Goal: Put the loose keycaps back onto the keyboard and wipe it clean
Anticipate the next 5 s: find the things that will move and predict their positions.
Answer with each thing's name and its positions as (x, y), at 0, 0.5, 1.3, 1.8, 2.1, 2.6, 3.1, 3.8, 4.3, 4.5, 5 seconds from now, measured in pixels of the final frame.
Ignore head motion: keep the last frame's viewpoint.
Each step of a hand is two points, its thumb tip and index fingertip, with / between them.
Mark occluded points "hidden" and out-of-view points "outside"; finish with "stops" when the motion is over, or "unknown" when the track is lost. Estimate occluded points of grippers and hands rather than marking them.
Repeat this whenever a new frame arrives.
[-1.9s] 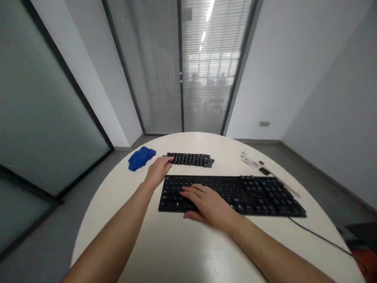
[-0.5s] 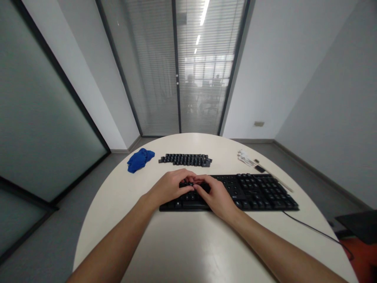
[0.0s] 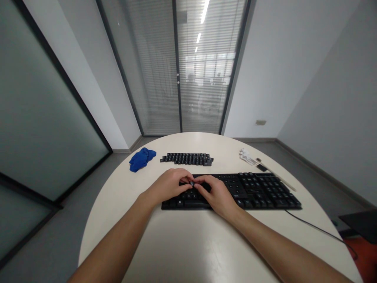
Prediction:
black keycap: (192, 183) (190, 188) (188, 190) (186, 192) hidden hidden hidden hidden hidden hidden hidden
left hand: (191, 185)/(194, 183) (184, 190)/(191, 187) (185, 191)/(189, 191) (187, 186)/(187, 187) (185, 187)/(188, 179) (184, 189)/(188, 176) (179, 169)/(181, 163) (173, 165)/(174, 155) (173, 165)/(177, 165) (172, 166)/(175, 167) (174, 163)/(175, 162)
right hand: (196, 184)/(191, 182) (196, 186)/(191, 185) (195, 191)/(188, 190) (195, 195)/(185, 193) (191, 208)/(186, 194) (190, 208)/(188, 197) stops

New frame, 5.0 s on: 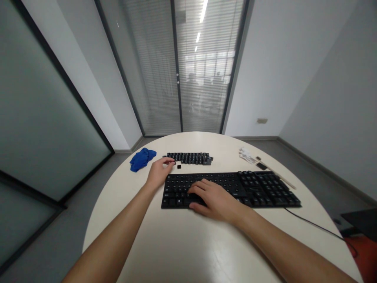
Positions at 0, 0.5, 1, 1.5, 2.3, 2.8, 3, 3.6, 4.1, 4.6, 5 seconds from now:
black keycap: (174, 164) (198, 177) (196, 179) (192, 186) (191, 189) (191, 189) (191, 190) (192, 190) hidden hidden hidden
left hand: (174, 163)/(175, 161) (197, 174)/(197, 177) (194, 182)/(195, 178) (190, 190)/(194, 186) (188, 190)/(193, 189) (188, 189)/(194, 189) (188, 189)/(192, 189) (191, 186)/(190, 190) (189, 186)/(189, 180) (185, 173)/(184, 171) (179, 169)/(183, 171)
right hand: (191, 206)/(189, 196) (200, 182)/(199, 177) (198, 183)/(197, 179) (196, 187)/(193, 186) (196, 191)/(191, 190) (197, 191)/(190, 191) (196, 191)/(190, 191) (197, 196)/(191, 193) (198, 207)/(191, 194) stops

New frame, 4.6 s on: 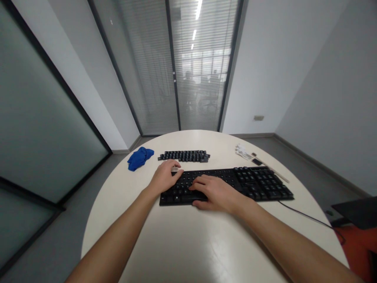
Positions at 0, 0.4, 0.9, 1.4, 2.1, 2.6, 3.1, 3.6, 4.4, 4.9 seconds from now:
black keycap: (177, 164) (176, 164) (181, 166) (186, 168) (192, 179) (192, 180) (193, 183) stops
left hand: (182, 171)/(181, 168) (176, 167)/(181, 169) (170, 168)/(171, 167) (188, 168)/(186, 168) (196, 175)/(194, 173) (190, 181)/(193, 175) (194, 186)/(196, 182) (194, 186)/(196, 183) (192, 186)/(194, 184) (194, 185)/(194, 185)
right hand: (195, 203)/(190, 191) (195, 203)/(190, 192) (195, 203)/(190, 191) (195, 183)/(194, 174) (196, 182)/(192, 179) (195, 184)/(193, 181) (195, 185)/(193, 185) stops

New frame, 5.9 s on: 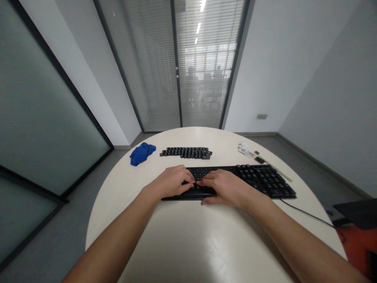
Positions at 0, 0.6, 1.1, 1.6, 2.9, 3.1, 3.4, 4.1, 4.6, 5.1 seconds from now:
black keycap: hidden hidden hidden hidden (176, 159) (189, 163) (199, 172) (196, 178) (197, 180) (197, 181)
left hand: (193, 186)/(193, 187) (194, 183)/(194, 186) (184, 166)/(184, 158) (182, 163)/(181, 159) (176, 161)/(179, 160) (186, 163)/(189, 163) (199, 175)/(199, 168) (191, 179)/(196, 176) (196, 181)/(197, 180) (196, 182)/(196, 182)
right hand: (203, 202)/(198, 186) (203, 202)/(200, 190) (199, 201)/(195, 187) (199, 201)/(195, 187) (197, 201)/(193, 185) (198, 191)/(194, 181) (202, 178)/(201, 172) (200, 181)/(197, 178) stops

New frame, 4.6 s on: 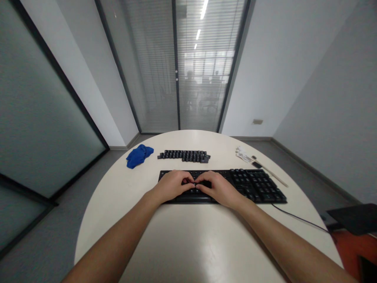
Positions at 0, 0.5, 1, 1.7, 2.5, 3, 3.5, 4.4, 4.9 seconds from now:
left hand: (195, 185)/(195, 184) (194, 186)/(195, 186) (195, 185)/(195, 187) (193, 184)/(194, 185) (194, 185)/(194, 184) (194, 186)/(195, 184) (195, 182)/(194, 184) (192, 181)/(190, 169) (192, 180)/(184, 168)
right hand: (197, 186)/(194, 183) (197, 186)/(194, 184) (197, 185)/(193, 184) (196, 186)/(193, 184) (199, 185)/(193, 184) (201, 185)/(193, 185) (203, 189)/(195, 190) (202, 188)/(195, 189) (198, 167)/(196, 167)

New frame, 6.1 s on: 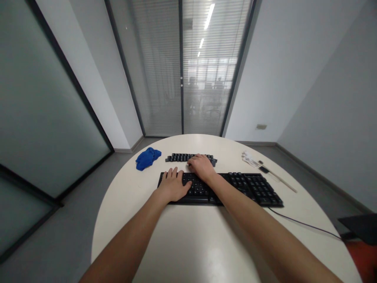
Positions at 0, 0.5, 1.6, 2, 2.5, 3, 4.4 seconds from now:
black keycap: (190, 164) (197, 186) (198, 185) (198, 186) (199, 186) (198, 185) (199, 188)
right hand: (191, 165)/(189, 166) (199, 186)/(194, 185) (201, 186)/(195, 185) (200, 187)/(194, 186) (199, 187)/(195, 185) (199, 188)/(196, 186) (199, 192)/(201, 196)

